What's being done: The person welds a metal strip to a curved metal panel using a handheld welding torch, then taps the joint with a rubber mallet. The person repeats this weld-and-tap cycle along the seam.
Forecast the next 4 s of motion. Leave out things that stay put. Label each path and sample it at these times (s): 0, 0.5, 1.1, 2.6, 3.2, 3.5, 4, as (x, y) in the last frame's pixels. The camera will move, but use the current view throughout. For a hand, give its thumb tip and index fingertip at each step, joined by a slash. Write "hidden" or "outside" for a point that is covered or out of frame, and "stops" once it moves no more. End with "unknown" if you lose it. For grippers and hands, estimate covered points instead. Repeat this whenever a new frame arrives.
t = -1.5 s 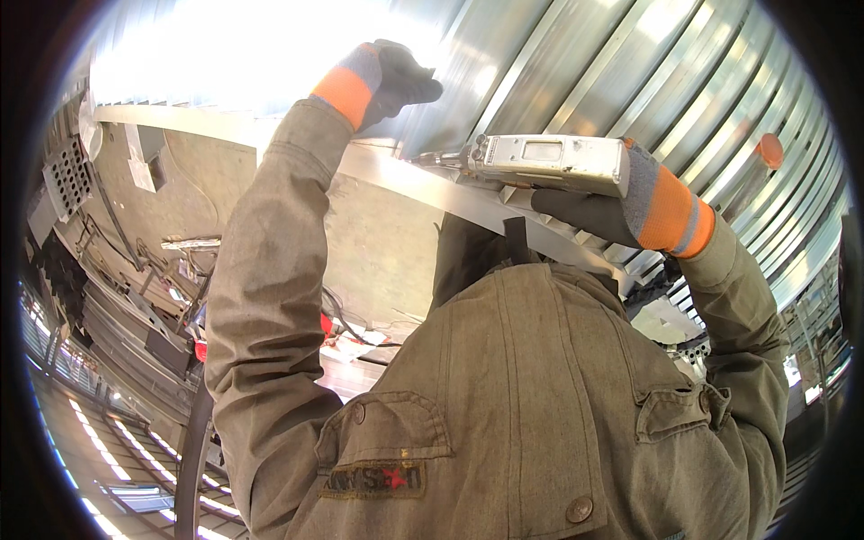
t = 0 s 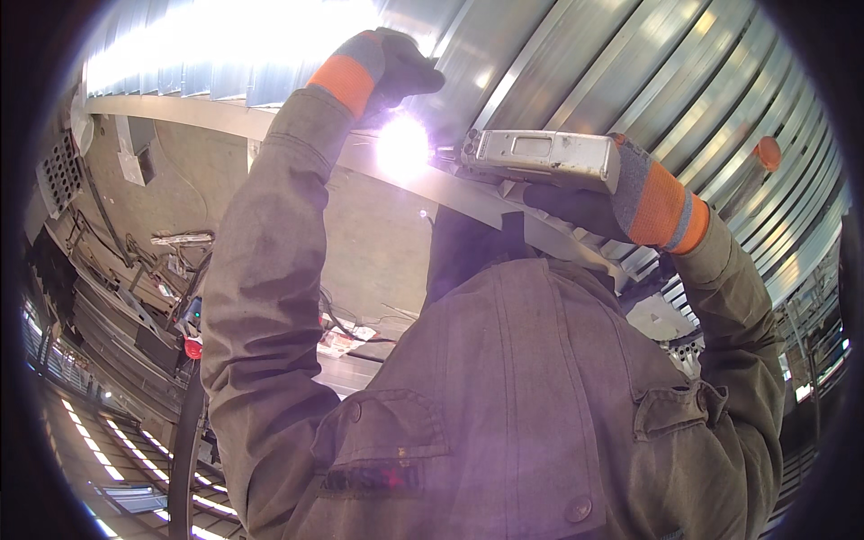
silver handheld welding torch: (537, 157) (542, 159) (549, 161) (535, 157) (611, 195) (608, 187) (594, 182)
left hand: (430, 77)/(406, 88) (432, 77)/(409, 82) (430, 78)/(408, 80) (510, 102)/(471, 90) stops
right hand: (543, 202)/(521, 164) (540, 200)/(518, 162) (547, 203)/(520, 168) (539, 204)/(525, 170) (609, 239)/(595, 202) (606, 225)/(590, 191) (594, 224)/(578, 190)

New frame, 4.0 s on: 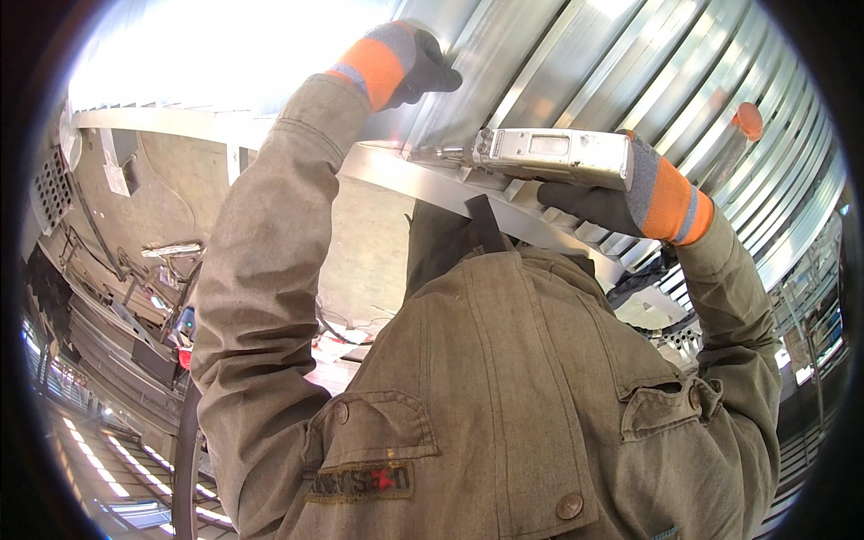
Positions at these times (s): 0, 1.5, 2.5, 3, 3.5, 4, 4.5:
silver handheld welding torch: (551, 155) (486, 130) (489, 131) (488, 132) (497, 135) (505, 138) (506, 139)
right hand: (554, 198)/(535, 165) (472, 174)/(460, 148) (489, 177)/(469, 143) (485, 178)/(470, 149) (496, 179)/(479, 145) (511, 172)/(471, 137) (510, 177)/(466, 146)

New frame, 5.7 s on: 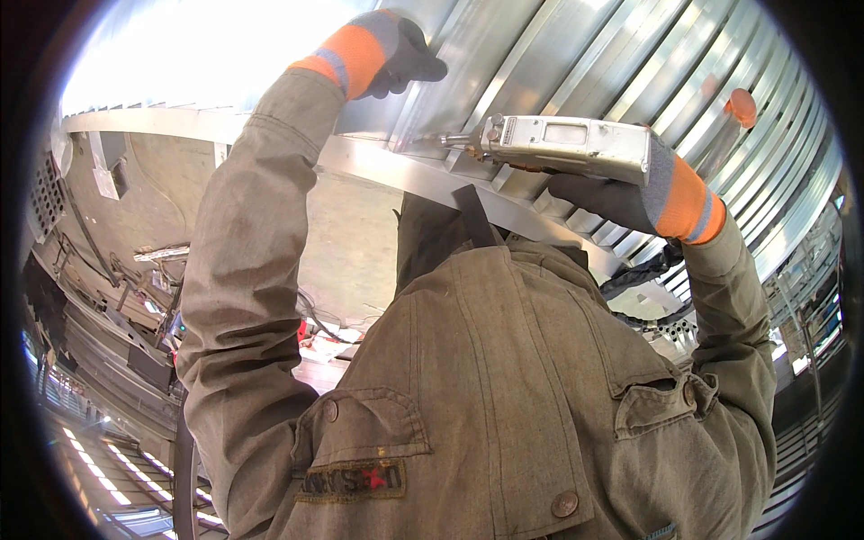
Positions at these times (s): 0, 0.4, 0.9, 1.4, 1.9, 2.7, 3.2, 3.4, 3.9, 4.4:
silver handheld welding torch: (562, 144) (546, 146) (536, 147) (535, 149) (534, 149) (540, 151) (544, 153) (546, 155) (547, 157) (538, 149)
right hand: (562, 189)/(547, 158) (549, 191)/(532, 162) (543, 192)/(522, 158) (539, 193)/(518, 163) (537, 192)/(512, 163) (541, 192)/(527, 167) (551, 193)/(538, 173) (550, 193)/(533, 169) (554, 196)/(539, 171) (539, 188)/(520, 161)

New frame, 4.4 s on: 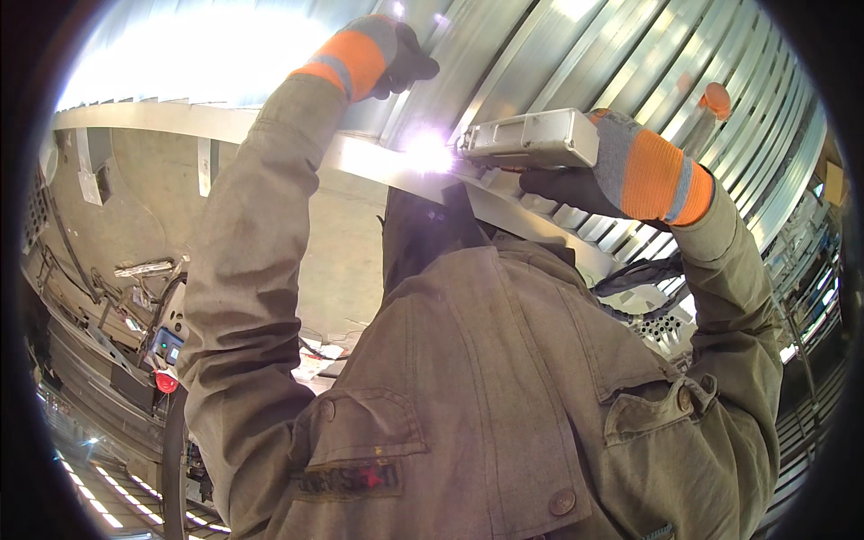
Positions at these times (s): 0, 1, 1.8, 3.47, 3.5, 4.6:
silver handheld welding torch: (529, 140) (595, 167) (572, 166) (575, 170) stops
left hand: (429, 67)/(402, 79) (485, 103)/(455, 95) (487, 102)/(452, 94) (481, 103)/(452, 97) (481, 102)/(452, 96) (474, 104)/(443, 95)
right hand: (531, 178)/(512, 153) (600, 204)/(583, 174) (581, 202)/(566, 176) (580, 208)/(563, 177) (580, 208)/(562, 178) (584, 212)/(567, 185)

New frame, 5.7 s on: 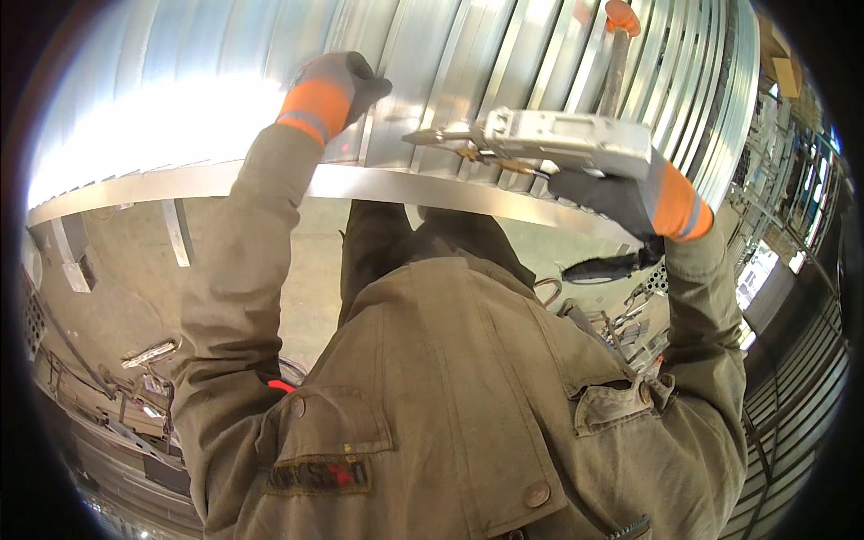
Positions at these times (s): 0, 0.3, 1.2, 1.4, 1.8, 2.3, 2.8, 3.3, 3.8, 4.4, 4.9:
silver handheld welding torch: (560, 139) (599, 200) (710, 123) (738, 141) (696, 105) (684, 97) (680, 93) (683, 105) stops
orange rubber mallet: (617, 49) (617, 49) (617, 49) (617, 49) (617, 49) (617, 49) (617, 49) (630, 76) (546, 179) (511, 197) (507, 203)
left hand: (385, 84)/(363, 90) (428, 101)/(399, 116) (426, 106)/(400, 114) (407, 106)/(383, 106) (387, 107)/(354, 106) (406, 104)/(392, 110) (422, 102)/(398, 118) (424, 104)/(395, 121) (430, 102)/(403, 120) (430, 98)/(403, 116) (425, 113)/(398, 118)
right hand: (562, 188)/(544, 148) (593, 236)/(582, 199) (703, 146)/(687, 139) (743, 153)/(720, 153) (701, 112)/(683, 114) (681, 112)/(670, 106) (677, 100)/(684, 106) (624, 52)/(626, 54) (548, 214)/(545, 196) (512, 225)/(516, 200) (511, 228)/(514, 211)

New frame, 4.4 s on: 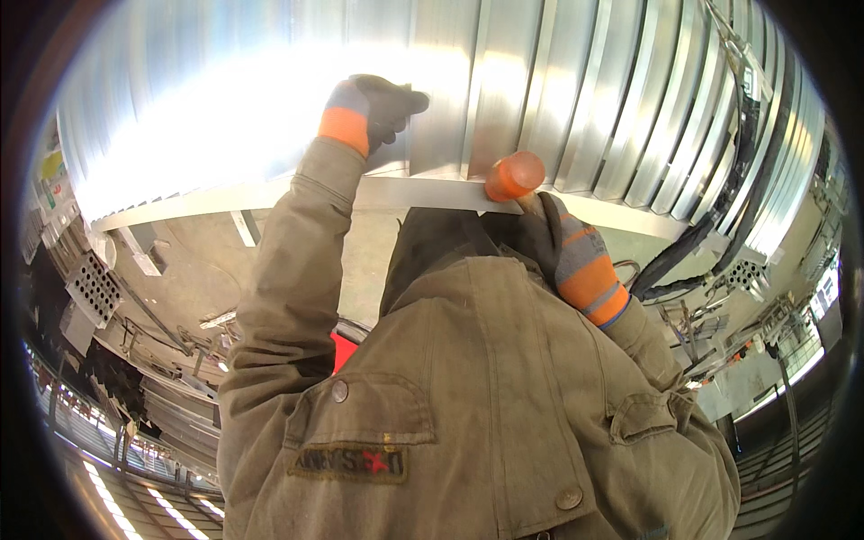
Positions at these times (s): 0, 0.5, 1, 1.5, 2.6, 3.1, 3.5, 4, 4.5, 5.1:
orange rubber mallet: (527, 193) (520, 201) (519, 195) (548, 188) (516, 193) (576, 190) (583, 188) (612, 151) (693, 42) (679, 62)
left hand: (423, 91)/(401, 114) (426, 105)/(402, 114) (423, 98)/(396, 119) (493, 102)/(459, 97) (479, 84)/(455, 96) (484, 91)/(450, 78) (538, 111)/(500, 103) (527, 111)/(492, 108) (465, 77)/(435, 95) (499, 103)/(468, 111)
right hand: (527, 225)/(537, 195) (523, 230)/(532, 208) (525, 226)/(540, 201) (546, 223)/(559, 199) (537, 232)/(544, 202) (586, 222)/(594, 208) (592, 226)/(602, 209) (622, 185)/(635, 168) (699, 47)/(707, 35) (733, 126)/(734, 128)

